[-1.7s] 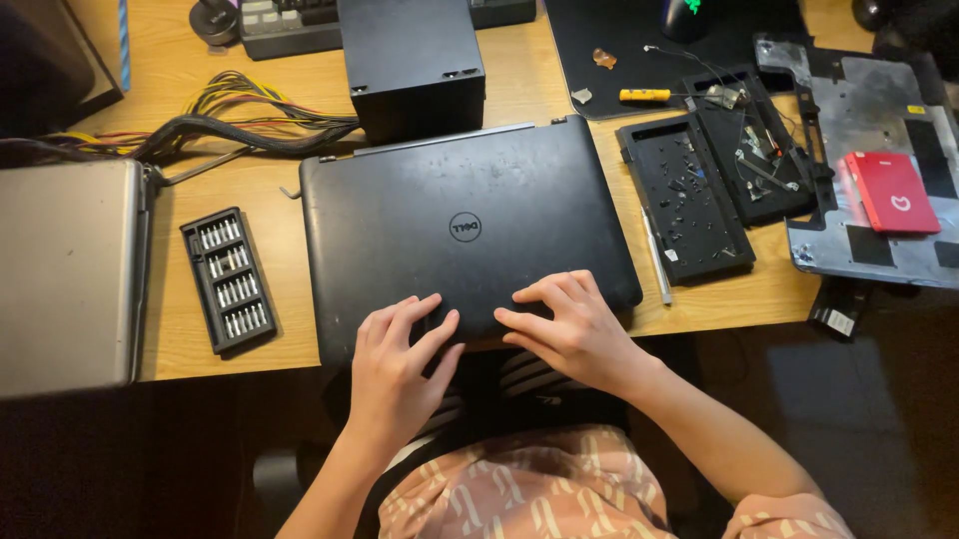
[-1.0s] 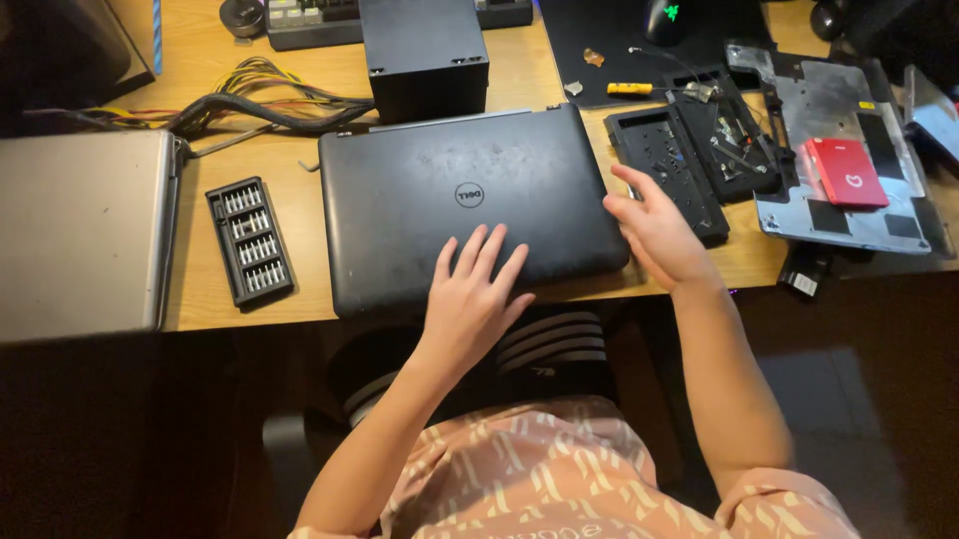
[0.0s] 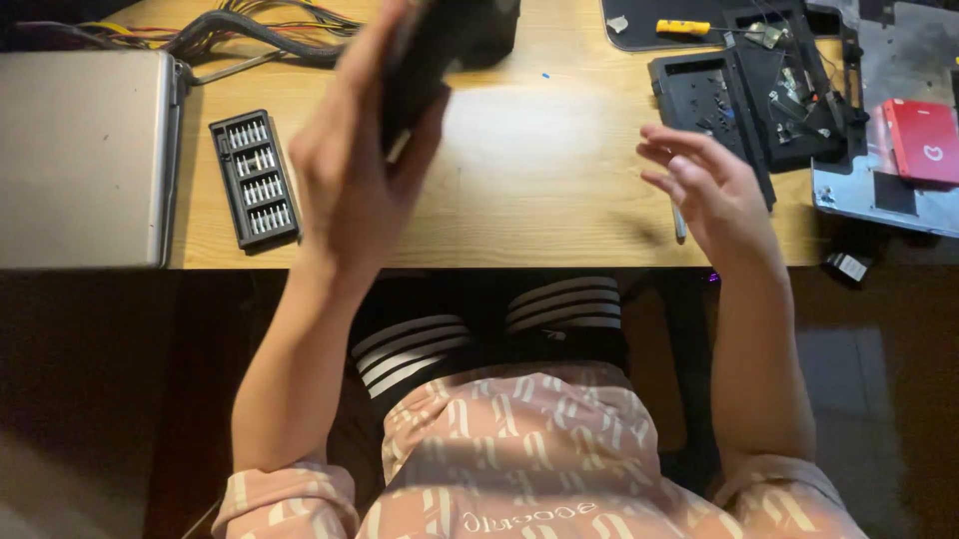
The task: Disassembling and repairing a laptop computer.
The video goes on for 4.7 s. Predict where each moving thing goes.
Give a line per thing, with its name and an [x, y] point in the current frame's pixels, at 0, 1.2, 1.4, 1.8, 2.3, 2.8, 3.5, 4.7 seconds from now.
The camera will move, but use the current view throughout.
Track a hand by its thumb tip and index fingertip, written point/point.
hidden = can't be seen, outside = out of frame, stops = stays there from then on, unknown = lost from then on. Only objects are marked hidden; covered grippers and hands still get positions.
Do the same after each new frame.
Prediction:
black Dell laptop: [435, 52] [332, 137] [379, 153] [398, 177] [430, 208] [488, 202] [489, 216] [499, 201]
metal hex key: hidden hidden hidden [564, 74] [570, 65] [578, 34] [554, 48] [573, 49]
left hand: [444, 91]/[396, 15] [194, 191]/[229, 149] [249, 207]/[274, 166] [313, 255]/[324, 226] [391, 317]/[384, 294] [436, 302]/[424, 279] [454, 313]/[439, 288] [496, 295]/[491, 246]
right hand: [677, 160]/[658, 132] [570, 142]/[561, 128] [594, 142]/[586, 134] [566, 162]/[558, 103] [598, 134]/[561, 84] [575, 80]/[566, 65] [559, 52]/[550, 43] [548, 57]/[554, 53]

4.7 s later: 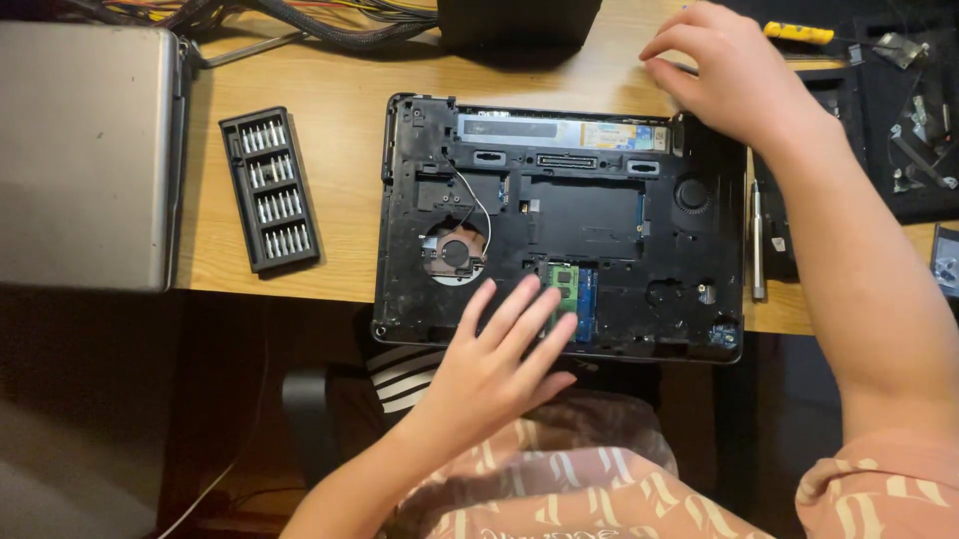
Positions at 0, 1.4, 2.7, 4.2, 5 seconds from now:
metal hex key: [682, 66] [707, 89] stops
left hand: [566, 372]/[570, 322] [579, 371]/[572, 295] [471, 359]/[493, 280] [502, 255]/[481, 197] [495, 256]/[483, 209]
right hand: [650, 73]/[656, 68] [601, 350]/[607, 322] [654, 369]/[646, 311] [679, 238]/[701, 197] [661, 240]/[709, 178]

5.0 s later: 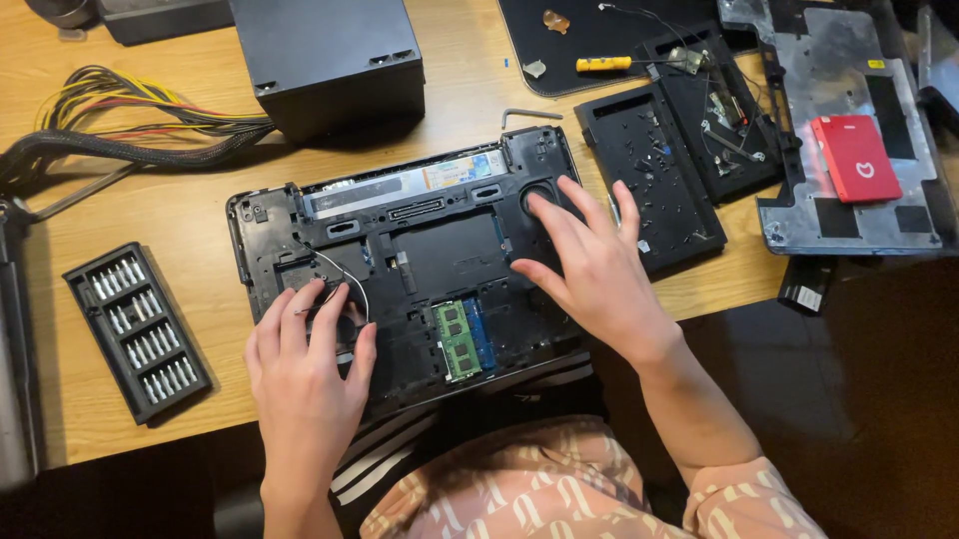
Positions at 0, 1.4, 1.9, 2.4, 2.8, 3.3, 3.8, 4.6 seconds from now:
small circuit card: hidden hidden hidden hidden hidden hidden [709, 81] [699, 157]
left hand: [369, 329]/[340, 291] [333, 308]/[326, 294] [188, 370]/[160, 366] [202, 363]/[186, 348] [477, 343]/[479, 305] [482, 340]/[489, 302] [481, 336]/[486, 300] [483, 334]/[484, 296]
right hand: [518, 264]/[537, 200] [614, 277]/[610, 262] [593, 288]/[589, 279] [602, 274]/[600, 259] [718, 171]/[719, 164] [714, 121]/[708, 108] [722, 103]/[716, 90] [709, 172]/[711, 132]

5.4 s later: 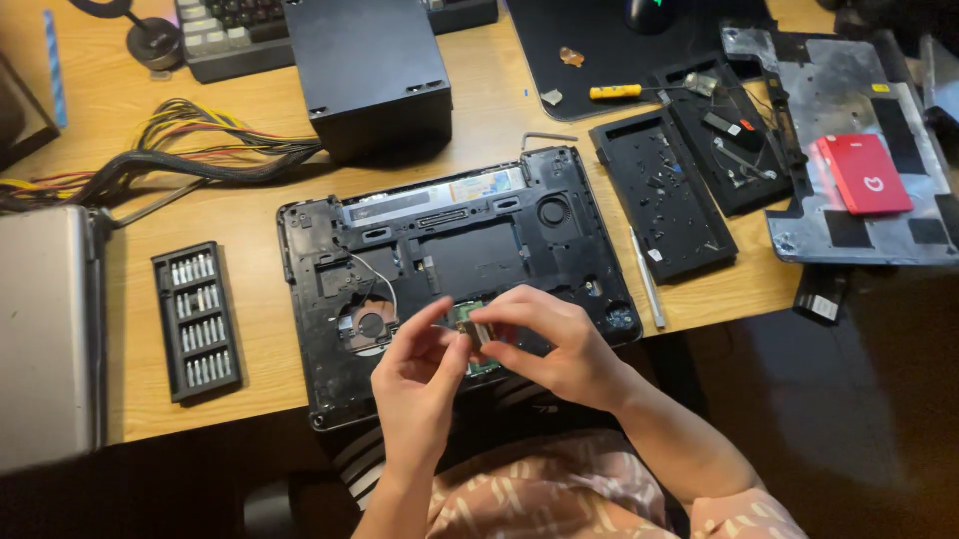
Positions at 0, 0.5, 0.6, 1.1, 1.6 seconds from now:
small circuit card: [470, 335] [490, 347] stops
left hand: [461, 342]/[450, 310] [472, 352]/[471, 336] [470, 349]/[474, 336] [499, 358]/[483, 315] [504, 364]/[483, 315]
right hand: [486, 351]/[477, 319] [507, 352]/[498, 330] [511, 348]/[500, 329] [512, 345]/[509, 315] [500, 346]/[502, 320]

